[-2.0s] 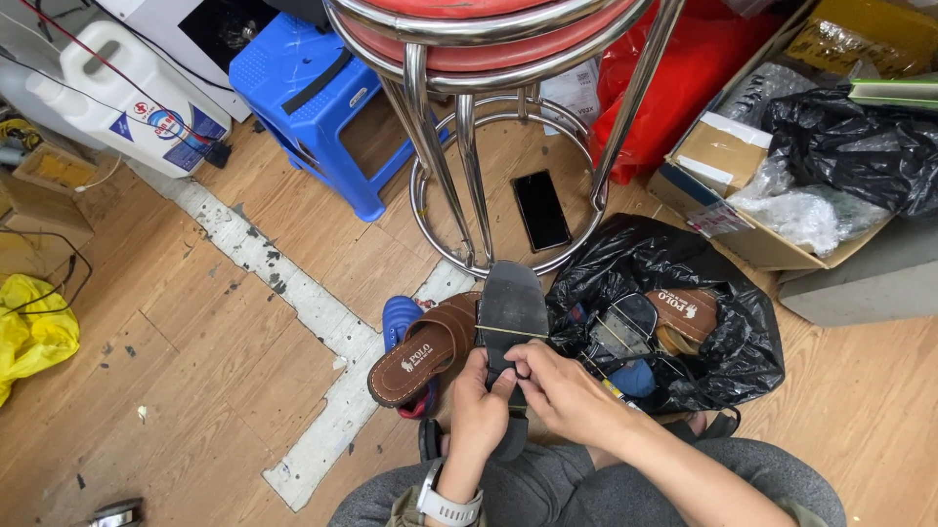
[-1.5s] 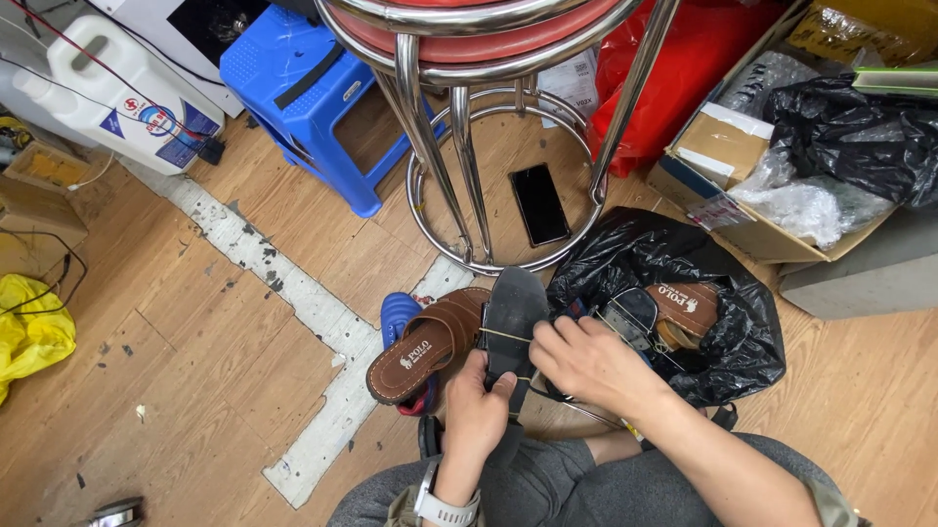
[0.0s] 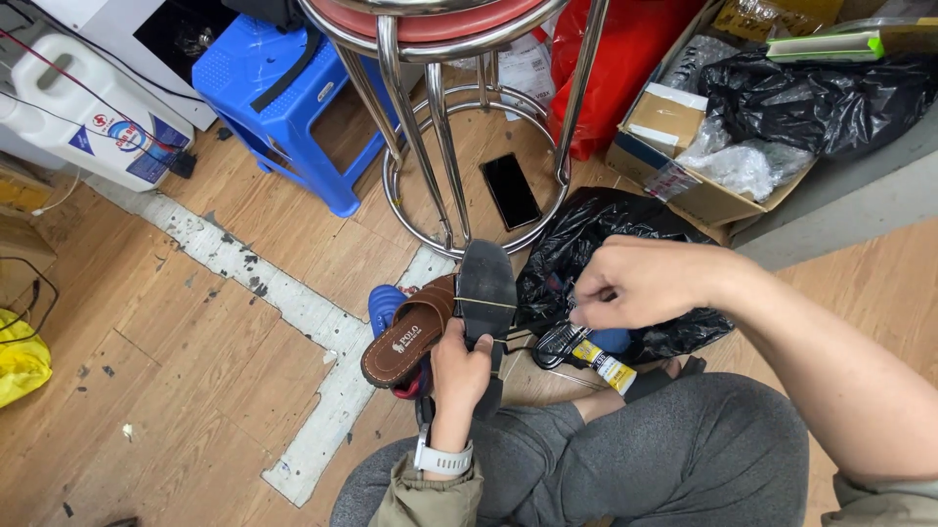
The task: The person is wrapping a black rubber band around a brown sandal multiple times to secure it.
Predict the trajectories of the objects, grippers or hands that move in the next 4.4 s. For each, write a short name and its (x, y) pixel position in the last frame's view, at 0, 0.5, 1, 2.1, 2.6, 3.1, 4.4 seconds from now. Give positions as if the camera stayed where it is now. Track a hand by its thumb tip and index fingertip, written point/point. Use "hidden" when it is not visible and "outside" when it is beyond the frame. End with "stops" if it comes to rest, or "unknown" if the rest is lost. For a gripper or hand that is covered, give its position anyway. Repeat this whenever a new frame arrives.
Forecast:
black-soled sandal: (482, 321) (478, 319) (465, 314) (483, 301) (477, 302) (477, 302) (487, 305)
long black rubber band: (542, 331) (595, 314) hidden (507, 333) (502, 340) (505, 338) hidden
left hand: (485, 334)/(467, 321) (479, 336)/(471, 329) (465, 331)/(459, 320) (493, 322)/(484, 316) (494, 323)/(482, 317) (499, 324)/(480, 314) (504, 332)/(486, 316)
right hand: (587, 317)/(619, 328) (663, 319)/(724, 300) unknown

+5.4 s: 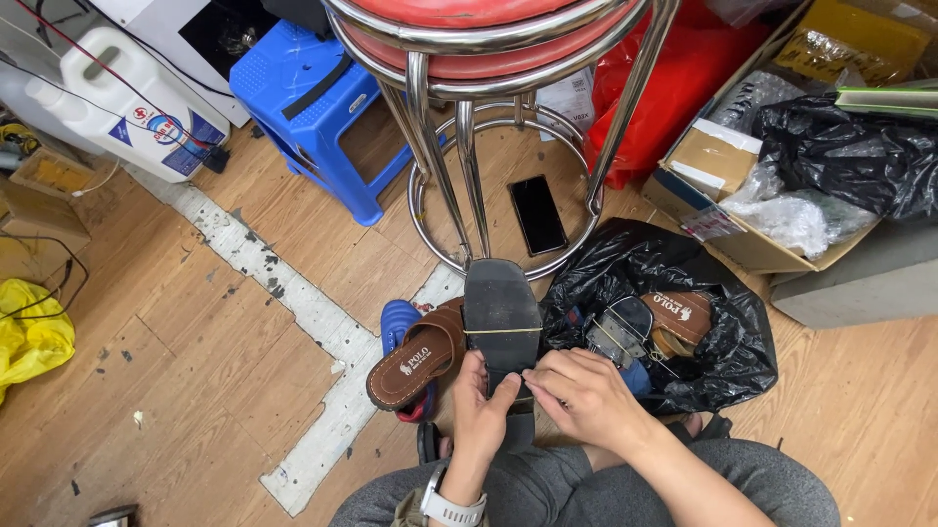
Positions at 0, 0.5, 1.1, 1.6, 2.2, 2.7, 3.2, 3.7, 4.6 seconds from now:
left hand: (517, 377)/(506, 356) (512, 371)/(512, 354) (513, 369)/(508, 356) (517, 372)/(507, 361) (518, 373)/(508, 360) (517, 374)/(507, 363) (514, 382)/(502, 377) (518, 379)/(507, 366) (521, 383)/(511, 368)
right hand: (527, 382)/(530, 381) (538, 371)/(530, 365) (540, 367)/(538, 366) (531, 373)/(531, 370) (532, 374)/(529, 367) (532, 376)/(529, 369) (538, 381)/(532, 376) (535, 379)/(529, 359) (536, 377)/(529, 367)

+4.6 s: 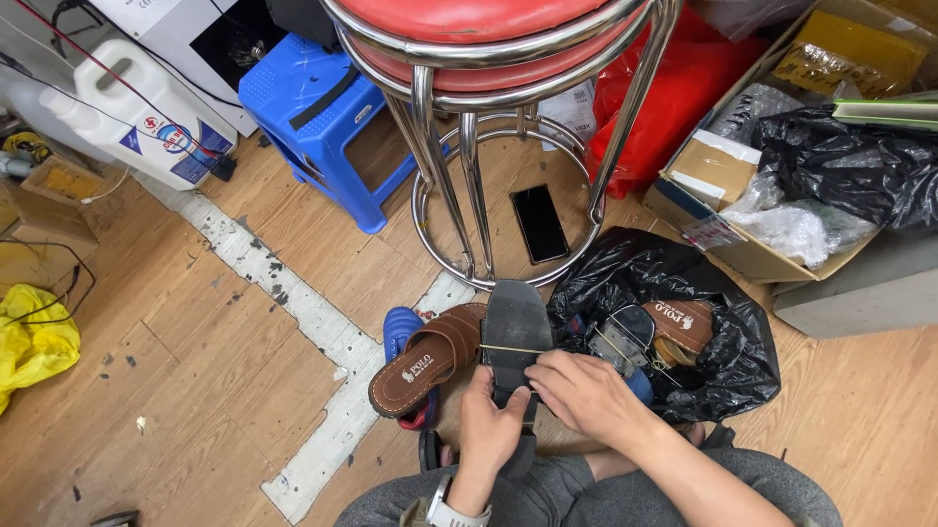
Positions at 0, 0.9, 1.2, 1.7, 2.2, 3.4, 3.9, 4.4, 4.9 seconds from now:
long black rubber band: hidden (542, 389) (543, 387) (546, 384) (543, 376) (540, 388) (590, 334) (530, 375) (641, 327)
right hand: (537, 385)/(530, 375) (553, 395)/(542, 379) (544, 384)/(545, 383) (553, 377)/(551, 378) (539, 382)/(546, 377) (548, 380)/(549, 393) (643, 299)/(644, 298) (534, 374)/(556, 396) (771, 275)/(770, 312)

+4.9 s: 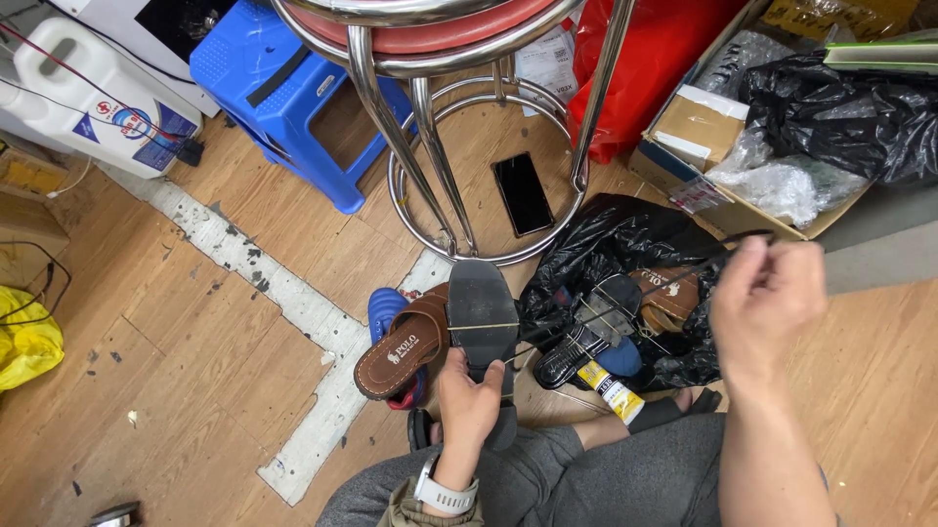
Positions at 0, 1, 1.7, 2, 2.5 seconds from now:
long black rubber band: (623, 302) (519, 343) (503, 385) (505, 387) (518, 382)
left hand: (497, 363)/(485, 358) (502, 361)/(487, 346) (492, 357)/(478, 348) (505, 357)/(480, 339) (512, 367)/(489, 354)
right hand: (756, 241)/(755, 280) (526, 369)/(527, 318) (530, 370)/(512, 362) (523, 389)/(506, 384) (519, 358)/(515, 353)

